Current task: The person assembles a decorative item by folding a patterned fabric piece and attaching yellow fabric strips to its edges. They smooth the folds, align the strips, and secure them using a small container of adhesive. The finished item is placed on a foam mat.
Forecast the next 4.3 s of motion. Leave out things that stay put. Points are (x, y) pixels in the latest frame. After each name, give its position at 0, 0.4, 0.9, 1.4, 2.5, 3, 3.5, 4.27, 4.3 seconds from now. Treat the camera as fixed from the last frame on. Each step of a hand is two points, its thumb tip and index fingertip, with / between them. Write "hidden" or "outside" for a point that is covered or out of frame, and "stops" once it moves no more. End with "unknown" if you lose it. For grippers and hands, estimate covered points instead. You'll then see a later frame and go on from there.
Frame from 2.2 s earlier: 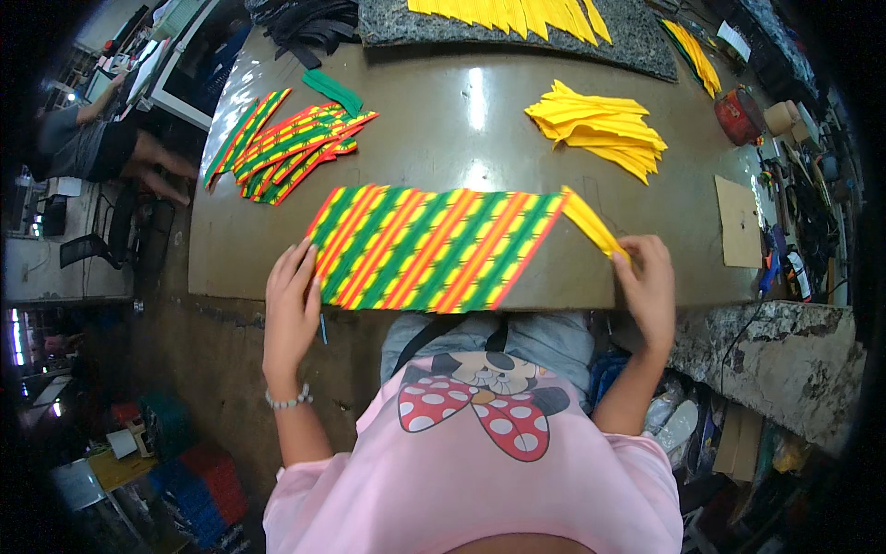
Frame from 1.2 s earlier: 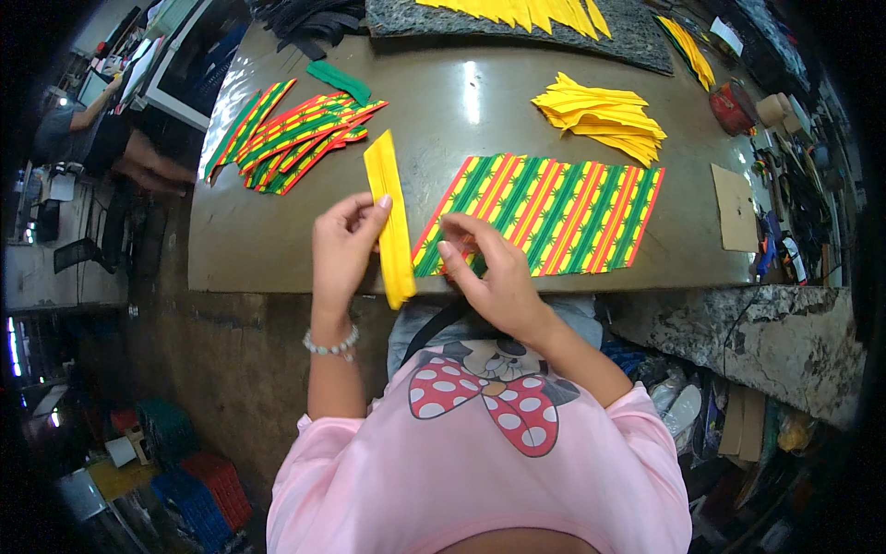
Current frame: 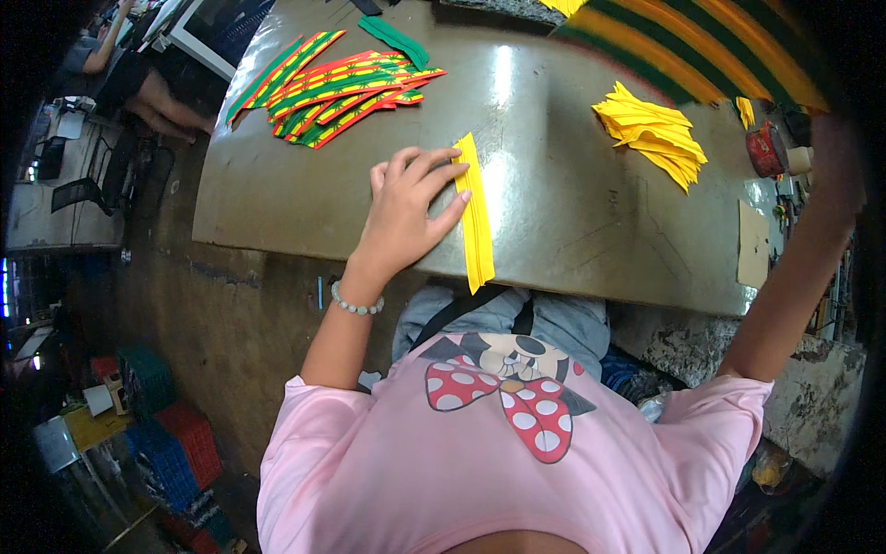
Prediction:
green, yellow and red striped fabric panel: (692, 48) (549, 117) (547, 133) (549, 133) (546, 139) stops
left hand: (462, 196)/(459, 169) (459, 179)/(459, 161) (459, 181)/(457, 154) (456, 181)/(450, 137) (458, 180)/(461, 143) (460, 182)/(465, 150) (467, 197)/(471, 185) (486, 258)/(479, 176) (487, 259)/(479, 177)
right hand: (762, 74)/(766, 32) (526, 206)/(494, 175) (519, 234)/(493, 201) (520, 236)/(495, 206) (519, 236)/(495, 207) (519, 235)/(496, 208) (524, 236)/(485, 191) (531, 251)/(492, 213) (531, 254)/(492, 214)

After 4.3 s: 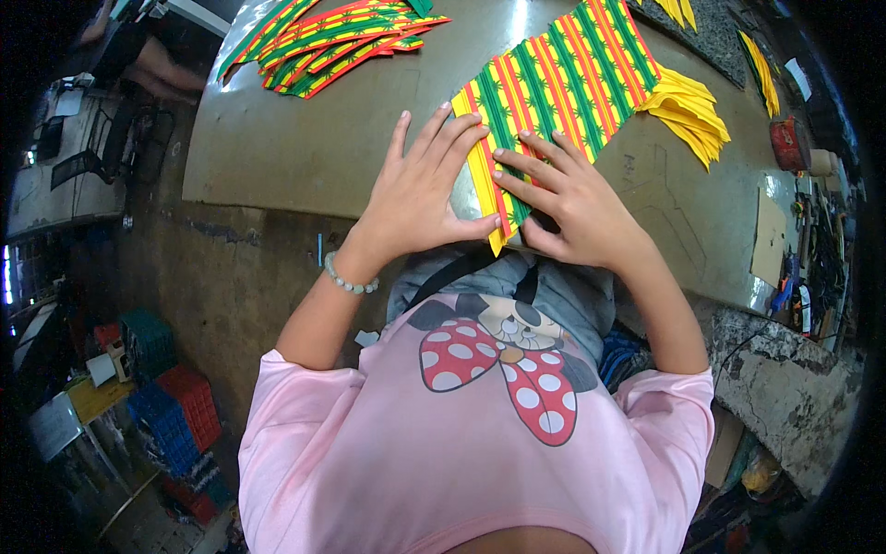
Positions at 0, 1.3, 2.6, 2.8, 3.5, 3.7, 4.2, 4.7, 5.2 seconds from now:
yellow fabric strip: (480, 177) (478, 172) (482, 174) (481, 175) (474, 176) (472, 168) (470, 161) stops
left hand: (488, 219)/(482, 130) (486, 215)/(476, 125) (489, 228)/(475, 123) (487, 228)/(476, 122) (488, 231)/(492, 190) (491, 216)/(492, 193) (483, 207)/(486, 131) stops
right hand: (537, 217)/(496, 171) (535, 236)/(503, 197) (529, 230)/(520, 206) (527, 233)/(515, 203) (519, 214)/(522, 196) (513, 220)/(514, 196) (516, 198)/(504, 175) (516, 210)/(495, 180) (520, 213)/(493, 182)

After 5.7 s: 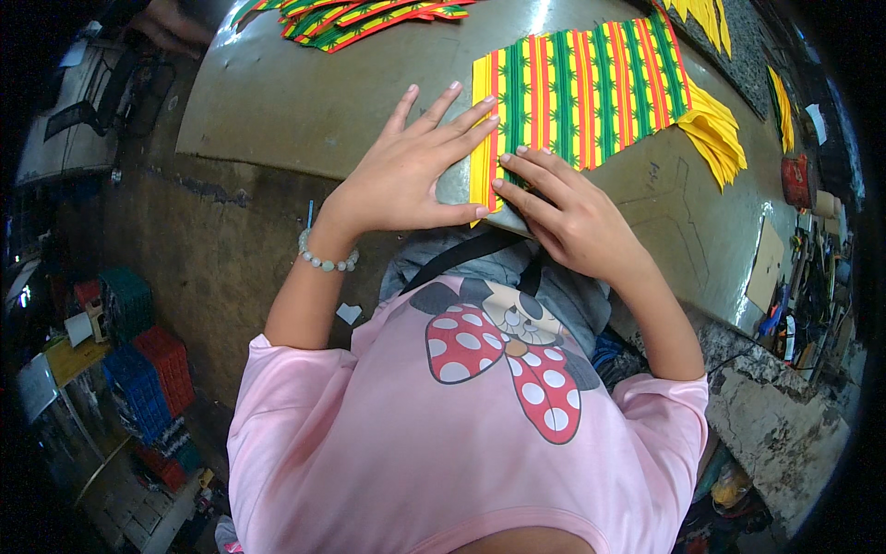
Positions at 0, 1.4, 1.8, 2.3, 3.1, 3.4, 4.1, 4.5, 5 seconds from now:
yellow fabric strip: hidden hidden (482, 146) (479, 145) (475, 143) (462, 132) (461, 127) (460, 128) (442, 193)
right hand: (529, 217)/(500, 181) (528, 218)/(514, 197) (521, 222)/(504, 196) (522, 228)/(497, 206) (493, 219)/(488, 176) (451, 234)/(464, 184) (466, 220)/(510, 164) (526, 191)/(562, 151) (555, 177)/(581, 143)

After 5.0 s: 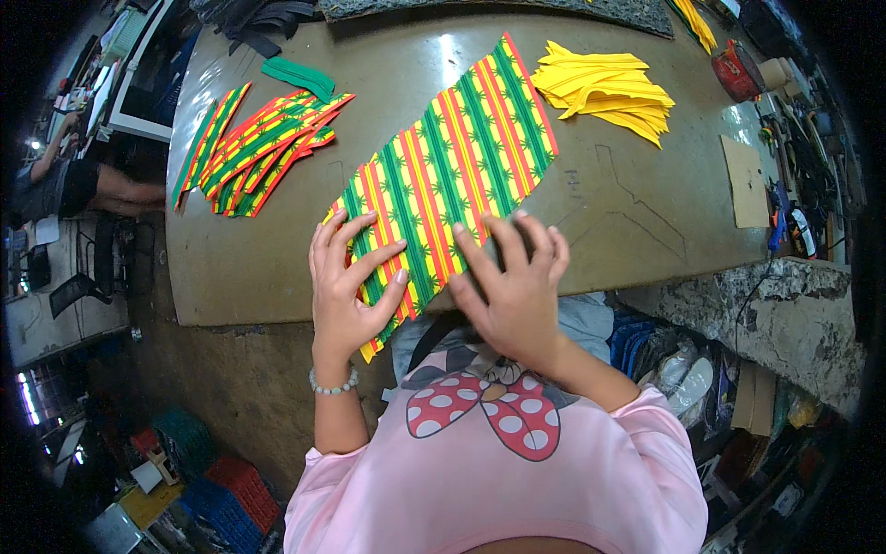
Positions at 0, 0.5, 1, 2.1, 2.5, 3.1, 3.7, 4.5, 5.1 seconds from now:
green, yellow and red striped fabric panel: (440, 187) (442, 189) (433, 192) (450, 223) (452, 216) (443, 187) (443, 185) (398, 221) (550, 207)
yellow fabric strip: (365, 349) (363, 346) (333, 287) (353, 303) (360, 320) (324, 298) (280, 451) (367, 335) (461, 218)
pile of yellow fabric strips: (606, 89) (606, 89) (606, 89) (606, 89) (606, 89) (606, 89) (606, 89) (648, 86) (658, 90)
left hand: (399, 275)/(397, 249) (381, 276)/(383, 254) (318, 259)/(301, 237) (350, 207)/(348, 201) (346, 209)/(340, 204) (305, 309)/(300, 302) (218, 491)/(226, 497) (313, 287)/(314, 268) (485, 122)/(479, 110)
right hand: (453, 283)/(464, 233) (456, 275)/(473, 222) (493, 232)/(515, 184) (362, 208)/(364, 195) (357, 202)/(358, 194) (333, 229)/(306, 200) (339, 279)/(311, 244) (602, 128)/(595, 94) (593, 280)/(636, 234)

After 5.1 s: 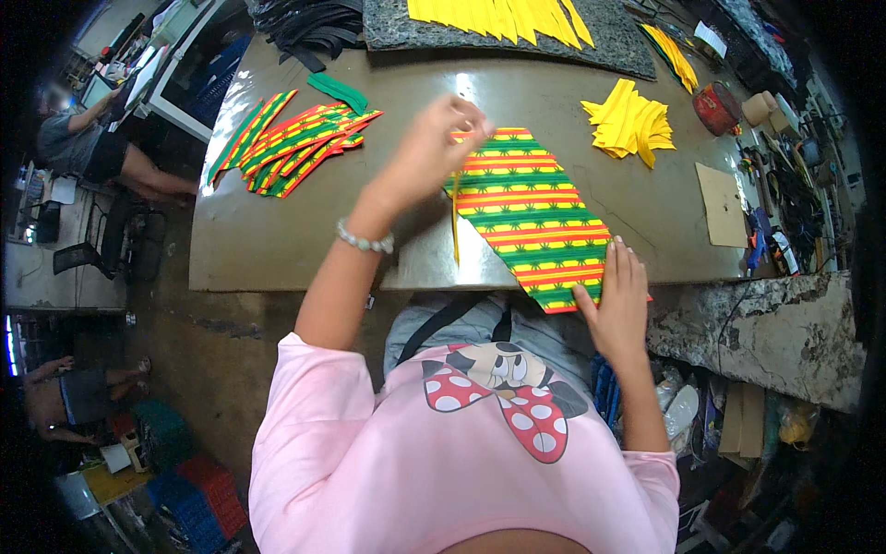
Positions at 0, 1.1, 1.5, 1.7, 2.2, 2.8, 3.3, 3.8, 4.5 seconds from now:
green, yellow and red striped fabric panel: (533, 219) (493, 202) (493, 202) (493, 202) (522, 190) (490, 174) (491, 174) (472, 137) (450, 140)
yellow fabric strip: (455, 215) (391, 177) (424, 220) (413, 219) (411, 205) (411, 189) (417, 202) (426, 215) (434, 243)
left hand: (480, 136)/(477, 130) (314, 201)/(316, 194) (384, 276)/(378, 277) (390, 227)/(386, 211) (419, 219)/(413, 197) (457, 289)/(473, 262) (409, 183)/(408, 164) (418, 195)/(406, 160) (418, 197)/(400, 147)
right hand: (571, 289)/(611, 247) (454, 154)/(446, 160) (420, 154)/(423, 159) (399, 159)/(404, 158) (486, 309)/(493, 249) (515, 286)/(496, 225) (491, 284)/(457, 244) (475, 193)/(440, 155) (455, 218)/(424, 189)

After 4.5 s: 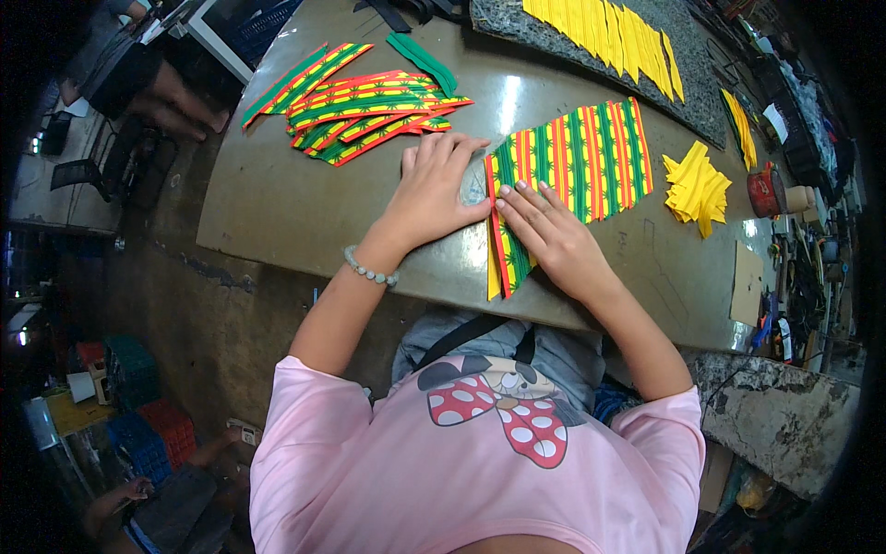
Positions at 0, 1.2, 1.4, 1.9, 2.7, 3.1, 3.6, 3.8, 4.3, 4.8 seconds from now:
left hand: (487, 203)/(482, 145) (484, 242)/(489, 162) (484, 245)/(489, 161) (488, 252)/(492, 158) (495, 261)/(490, 161) (489, 261)/(492, 160) (482, 257)/(492, 160) (486, 256)/(494, 158) (483, 264)/(492, 177) (480, 262)/(492, 177)
right hand: (523, 238)/(502, 200) (533, 250)/(502, 209) (529, 254)/(500, 211) (518, 256)/(495, 191) (507, 247)/(497, 197) (496, 256)/(499, 171) (505, 288)/(500, 200) (516, 282)/(499, 215) (527, 250)/(501, 210) (523, 246)/(497, 217)

